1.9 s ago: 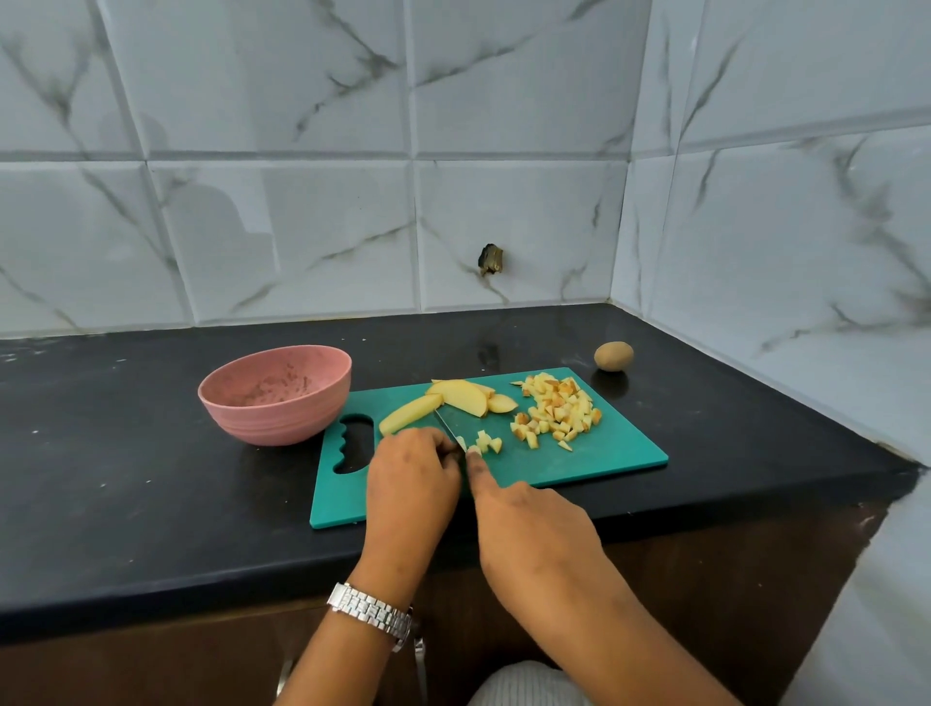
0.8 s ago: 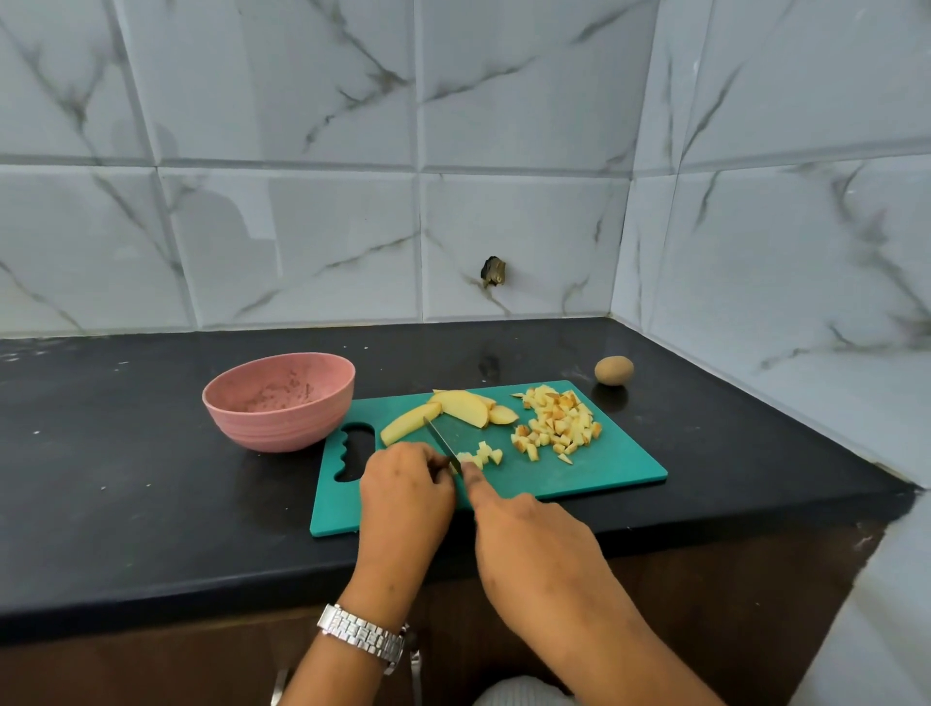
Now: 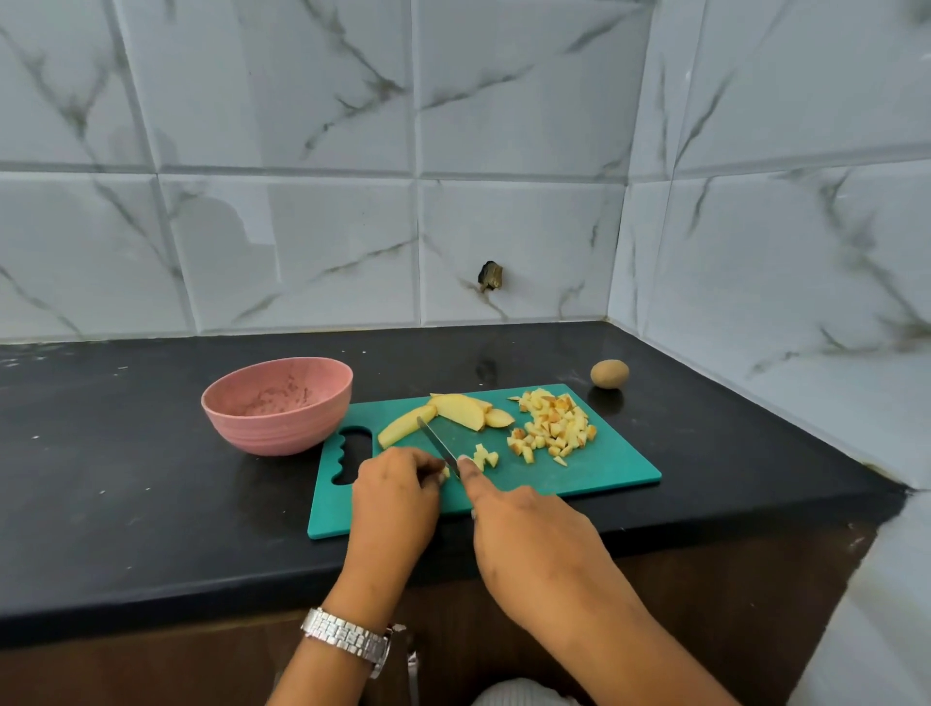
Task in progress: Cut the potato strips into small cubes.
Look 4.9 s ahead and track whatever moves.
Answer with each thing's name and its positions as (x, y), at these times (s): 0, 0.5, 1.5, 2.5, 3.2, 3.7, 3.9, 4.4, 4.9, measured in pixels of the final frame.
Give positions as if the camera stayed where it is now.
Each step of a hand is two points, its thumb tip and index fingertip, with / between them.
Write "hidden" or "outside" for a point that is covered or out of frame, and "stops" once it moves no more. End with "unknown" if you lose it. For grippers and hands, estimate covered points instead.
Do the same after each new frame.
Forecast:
kitchen knife with black handle: (449, 459) (451, 469) (442, 466) (436, 472) (425, 476) (431, 465) (424, 479) (436, 470) (516, 438)
thin potato strips: (444, 473) (444, 474) (437, 473) (426, 475) (421, 479) (420, 479) (415, 481) hidden hidden
left hand: (437, 457)/(443, 447) (437, 454)/(436, 444) (427, 456)/(432, 447) (415, 464)/(414, 454) (413, 464)/(412, 456) (409, 464)/(411, 460) (407, 465)/(408, 460) (409, 464)/(409, 468) (465, 440)/(470, 442)
right hand: (482, 514)/(461, 435) (482, 520)/(460, 444) (481, 525)/(450, 448) (477, 530)/(447, 447) (470, 533)/(438, 450) (470, 513)/(440, 437) (462, 524)/(433, 449) (473, 526)/(442, 447) (525, 459)/(514, 407)

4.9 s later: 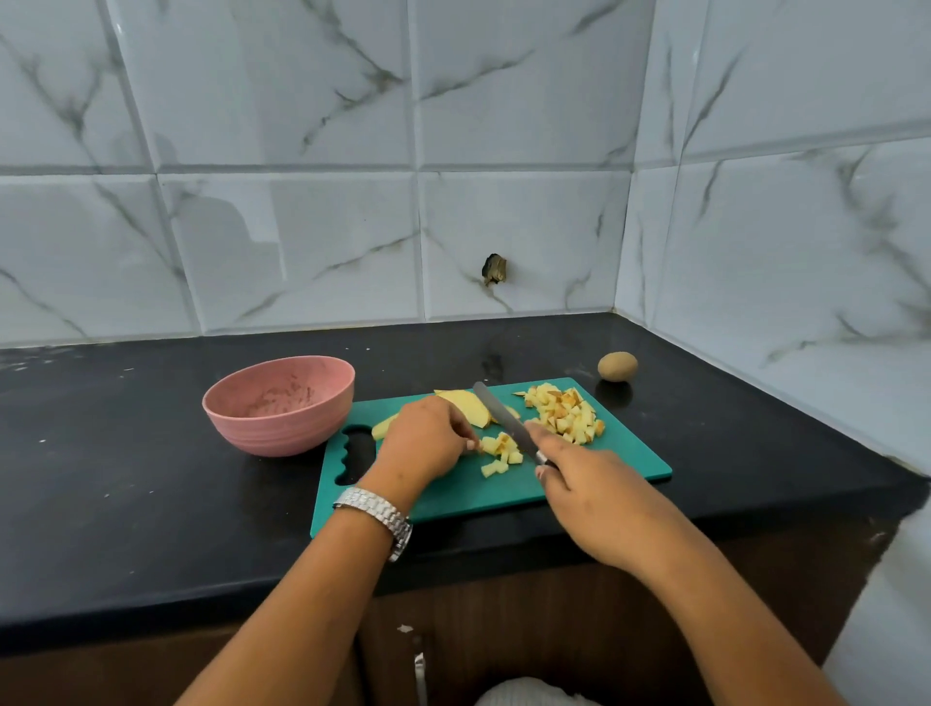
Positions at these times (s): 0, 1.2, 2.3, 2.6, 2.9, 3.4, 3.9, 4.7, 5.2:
kitchen knife with black handle: (521, 435) (525, 466) (500, 446) (462, 440) (460, 439) (446, 425) (464, 455) (546, 475) (532, 473)
long potato slice: (384, 426) (445, 435) (443, 439) (439, 440) (438, 443) (432, 439) (442, 440) (479, 439) (496, 459)
left hand: (469, 437)/(474, 439) (450, 463)/(441, 415) (462, 450)/(436, 406) (461, 449)/(438, 406) (462, 448)/(439, 405) (449, 446)/(441, 406) (454, 451)/(436, 410) (444, 431)/(470, 412) (476, 460)/(460, 458)
right hand: (531, 456)/(519, 403) (540, 481)/(521, 433) (507, 458)/(490, 412) (483, 474)/(466, 411) (489, 485)/(467, 413) (475, 476)/(448, 411) (508, 524)/(472, 445) (558, 492)/(537, 445) (542, 496)/(528, 434)

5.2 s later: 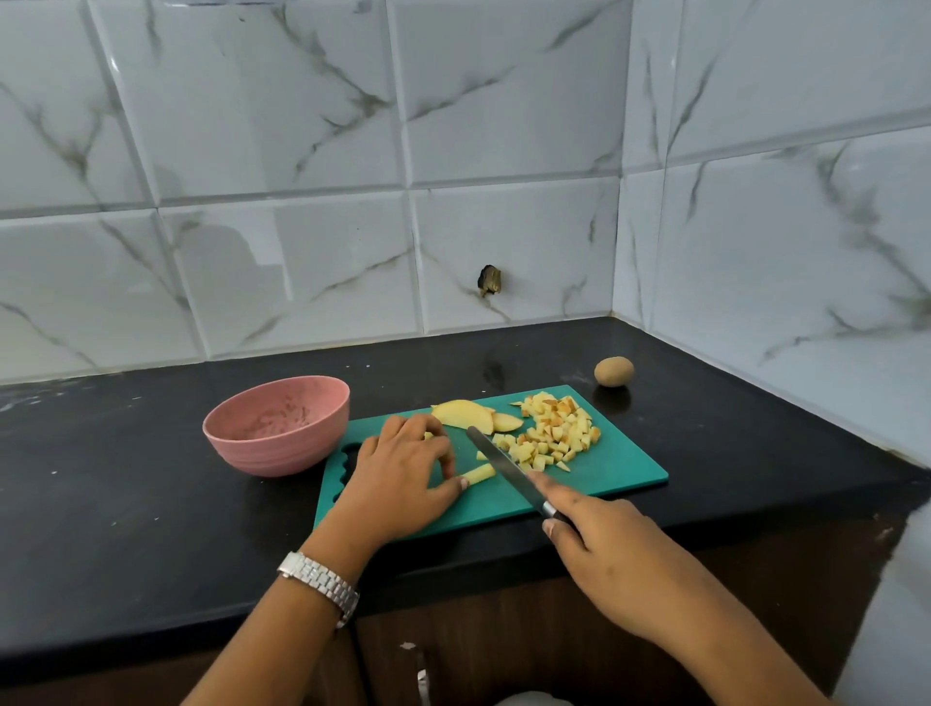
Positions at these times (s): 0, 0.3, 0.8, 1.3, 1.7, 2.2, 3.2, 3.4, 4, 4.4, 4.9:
kitchen knife with black handle: (524, 485) (499, 476) (490, 468) (478, 475) (473, 462) (460, 475) (447, 481) (458, 470) (444, 470) (437, 476) (434, 487)
long potato slice: (476, 475) (475, 471) (475, 474) (468, 477) (463, 478) (454, 484) (429, 492) (437, 488) (439, 486) (436, 488) (429, 492)
left hand: (470, 474)/(455, 472) (478, 466)/(478, 453) (472, 463)/(474, 457) (466, 465)/(463, 455) (461, 466)/(460, 456) (449, 469)/(454, 458) (431, 482)/(426, 469) (431, 481)/(428, 473) (433, 473)/(431, 466) (434, 474)/(433, 465) (426, 477)/(425, 466)
right hand: (533, 508)/(518, 445) (522, 511)/(501, 448) (515, 501)/(493, 439) (518, 521)/(486, 448) (512, 516)/(481, 441) (497, 534)/(468, 457) (486, 534)/(456, 457) (495, 518)/(464, 441) (482, 529)/(454, 452) (476, 534)/(448, 457) (476, 549)/(445, 467)

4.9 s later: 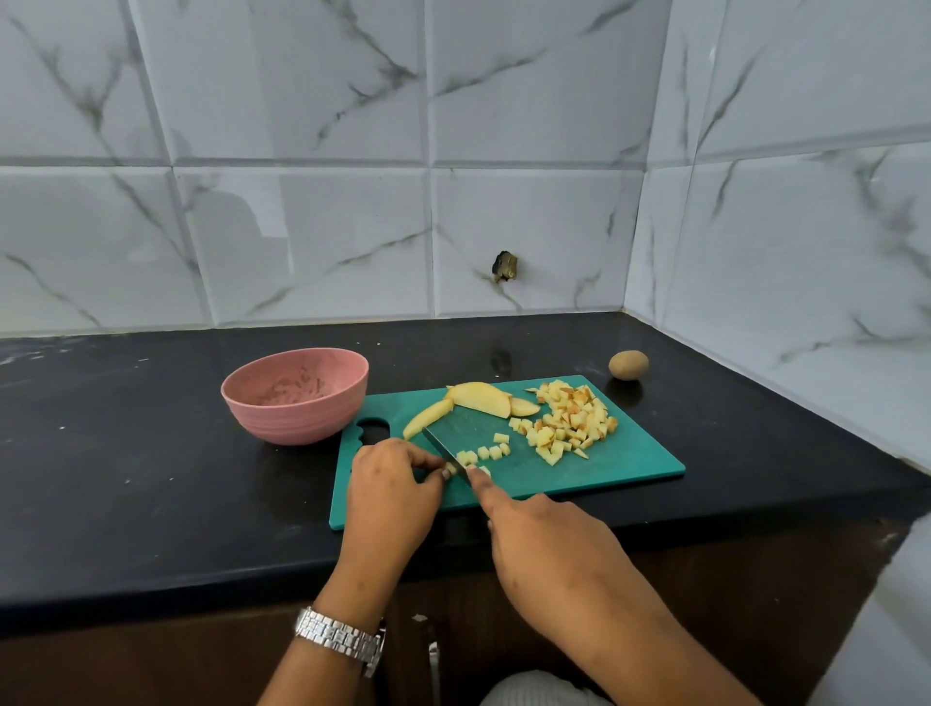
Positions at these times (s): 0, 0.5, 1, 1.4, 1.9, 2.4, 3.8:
kitchen knife with black handle: (457, 464) (468, 467) (457, 472) (487, 455) (527, 453) (544, 451) (481, 442)
narrow potato wedge: (428, 418) (428, 418) (428, 418) (428, 418) (433, 415) (438, 413) (469, 445)
left hand: (446, 455)/(444, 444) (441, 452)/(442, 447) (441, 454)/(442, 449) (456, 457)/(448, 466) (457, 425)/(470, 417) (425, 424)/(435, 402) (464, 438)/(459, 413)
right hand: (497, 527)/(468, 446) (491, 496)/(466, 434) (498, 511)/(465, 446) (511, 486)/(489, 425) (534, 463)/(513, 417) (556, 458)/(535, 412) (493, 472)/(484, 410)

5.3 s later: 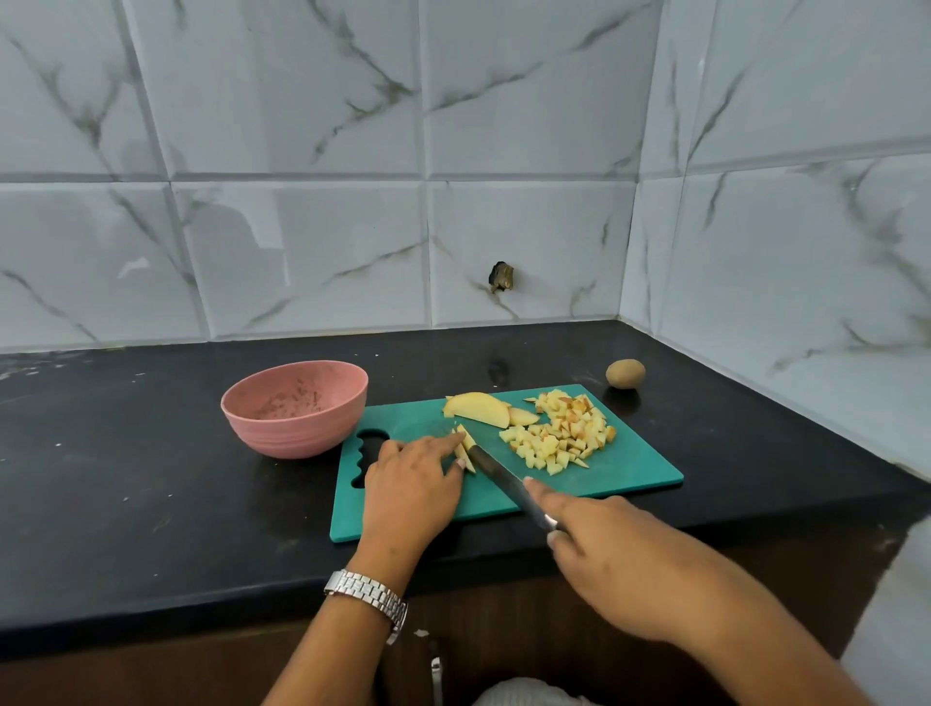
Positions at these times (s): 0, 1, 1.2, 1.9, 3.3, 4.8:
kitchen knife with black handle: (519, 493) (558, 473) (555, 474) (526, 470) (495, 470) (484, 472)
narrow potato wedge: (464, 450) (474, 452) (483, 455) (488, 468) (482, 470) (454, 473)
left hand: (460, 448)/(459, 416) (453, 432)/(471, 420) (468, 450)/(462, 440) (481, 462)/(480, 454) (477, 461)/(478, 449) (455, 481)/(457, 449)
right hand: (540, 520)/(514, 455) (570, 492)/(548, 436) (563, 496)/(542, 435) (543, 506)/(525, 438) (535, 526)/(502, 447) (525, 542)/(489, 452)

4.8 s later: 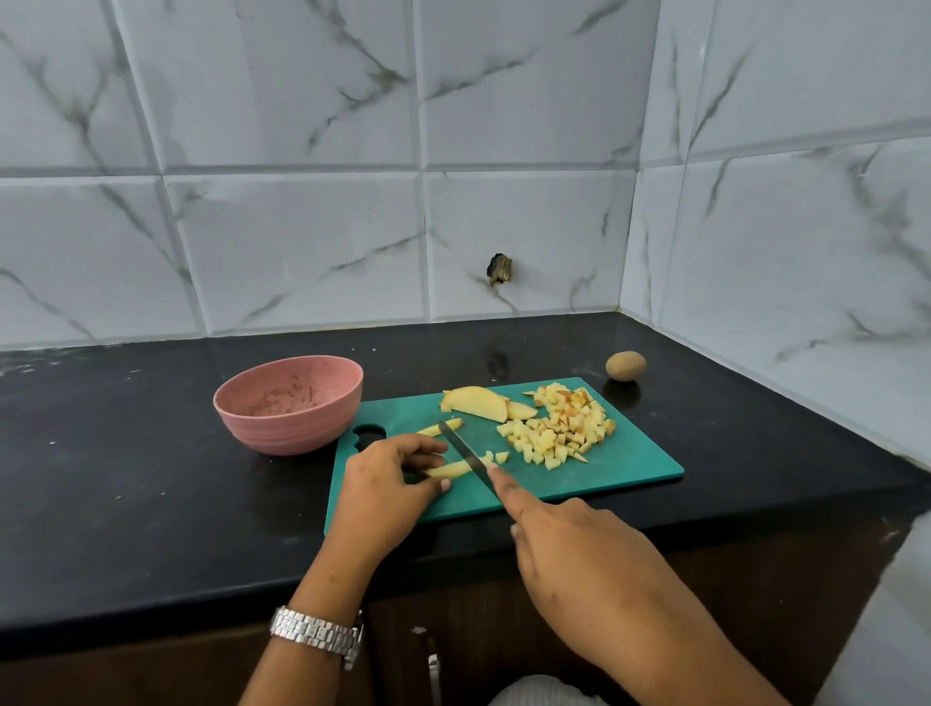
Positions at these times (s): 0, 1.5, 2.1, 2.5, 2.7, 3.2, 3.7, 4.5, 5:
kitchen knife with black handle: (480, 467) (519, 465) (478, 472) (469, 469) (462, 468) (460, 472) (474, 463) (466, 481) (531, 464)
left hand: (451, 476)/(454, 444) (453, 446)/(453, 436) (453, 447)/(456, 440) (447, 450)/(452, 442) (447, 451)/(452, 446) (439, 450)/(444, 446) (446, 451)/(443, 437) (436, 452)/(436, 443) (474, 433)/(482, 419)
right hand: (522, 538)/(485, 447) (530, 491)/(512, 428) (503, 518)/(482, 445) (511, 529)/(479, 448) (505, 536)/(474, 450) (498, 528)/(468, 449) (496, 501)/(477, 432) (500, 534)/(471, 459) (548, 470)/(530, 428)

